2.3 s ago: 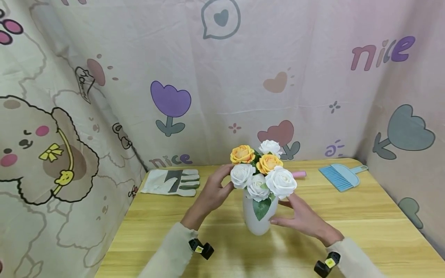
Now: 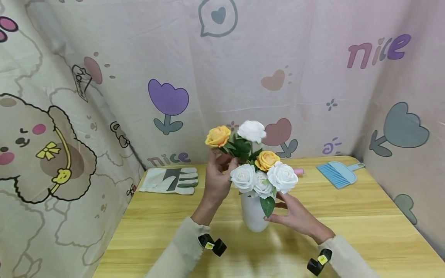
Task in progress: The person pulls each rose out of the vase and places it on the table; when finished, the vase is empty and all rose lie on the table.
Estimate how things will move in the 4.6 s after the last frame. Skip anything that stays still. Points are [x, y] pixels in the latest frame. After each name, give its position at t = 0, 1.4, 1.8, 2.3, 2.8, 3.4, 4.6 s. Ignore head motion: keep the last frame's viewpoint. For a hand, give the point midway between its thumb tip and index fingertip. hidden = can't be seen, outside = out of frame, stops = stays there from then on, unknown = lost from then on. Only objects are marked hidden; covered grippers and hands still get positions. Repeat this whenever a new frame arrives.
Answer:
yellow rose: [218, 137] [202, 123] [160, 113] [146, 135] [144, 177] [152, 197] [148, 203]
left hand: [228, 152] [223, 147] [182, 135] [156, 161] [142, 202] [144, 221] [204, 193]

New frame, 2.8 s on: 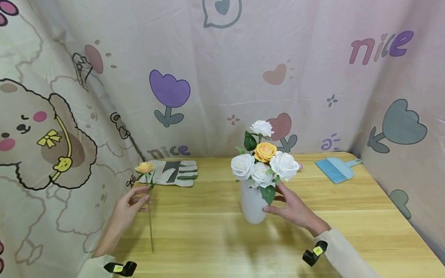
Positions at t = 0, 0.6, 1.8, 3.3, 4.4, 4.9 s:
yellow rose: [145, 168] [151, 189] [149, 194] stops
white rose: [243, 166] [243, 166] [243, 166] [179, 124] [171, 172] [181, 192]
left hand: [142, 193] [144, 212] [205, 185] [203, 139] [162, 190] [175, 209]

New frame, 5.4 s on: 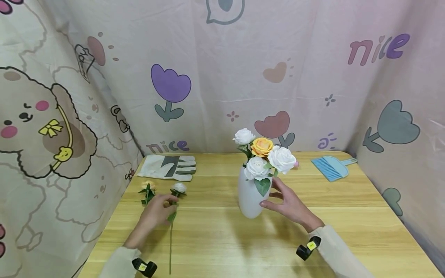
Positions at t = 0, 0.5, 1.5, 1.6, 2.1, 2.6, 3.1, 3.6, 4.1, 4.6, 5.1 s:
white rose: [244, 137] [244, 137] [241, 134] [234, 129] [187, 106] [158, 108] [191, 162] [201, 185] stops
left hand: [172, 205] [191, 174] [242, 156] [240, 151] [205, 123] [170, 128] [190, 180] [199, 201] [198, 198] [222, 175] [242, 174]

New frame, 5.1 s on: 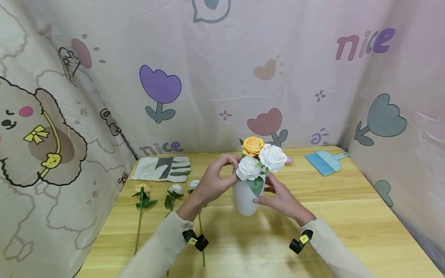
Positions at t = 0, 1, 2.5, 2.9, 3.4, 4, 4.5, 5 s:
white rose: [248, 168] [258, 167] [217, 128] [157, 101] [183, 123] [221, 173] [223, 178] [221, 178]
left hand: [235, 173] [246, 186] [227, 146] [185, 124] [191, 149] [219, 193] [220, 197] [229, 179]

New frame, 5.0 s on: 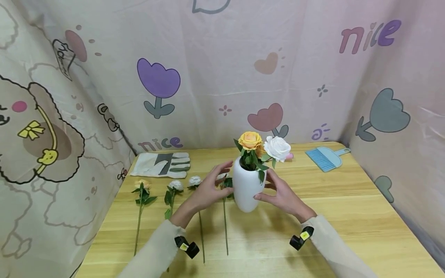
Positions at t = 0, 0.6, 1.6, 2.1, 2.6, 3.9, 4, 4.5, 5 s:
white rose: [277, 148] [279, 150] [363, 96] [339, 109] [288, 158] [280, 178] stops
yellow rose: [260, 151] [260, 151] [260, 151] [260, 151] [260, 151] [260, 151] [260, 151] [258, 153] [273, 137]
yellow rose: [250, 141] [250, 141] [250, 141] [250, 141] [250, 141] [250, 141] [250, 141] [250, 141] [261, 137]
left hand: [229, 175] [239, 177] stops
right hand: [252, 183] [278, 169] [331, 119] [324, 130] [285, 173] [278, 169] [276, 168] [256, 170] [264, 156]

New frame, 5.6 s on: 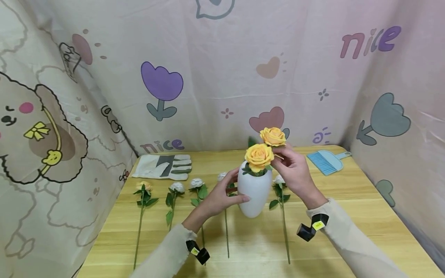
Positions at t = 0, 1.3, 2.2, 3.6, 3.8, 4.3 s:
yellow rose: [273, 137] [352, 127] [304, 178] [305, 177] [305, 177] hidden
yellow rose: [259, 156] [259, 156] [259, 156] [252, 165] [251, 166] [251, 162]
right hand: [265, 155] [338, 145] [304, 191] [258, 184] [256, 182] [260, 165]

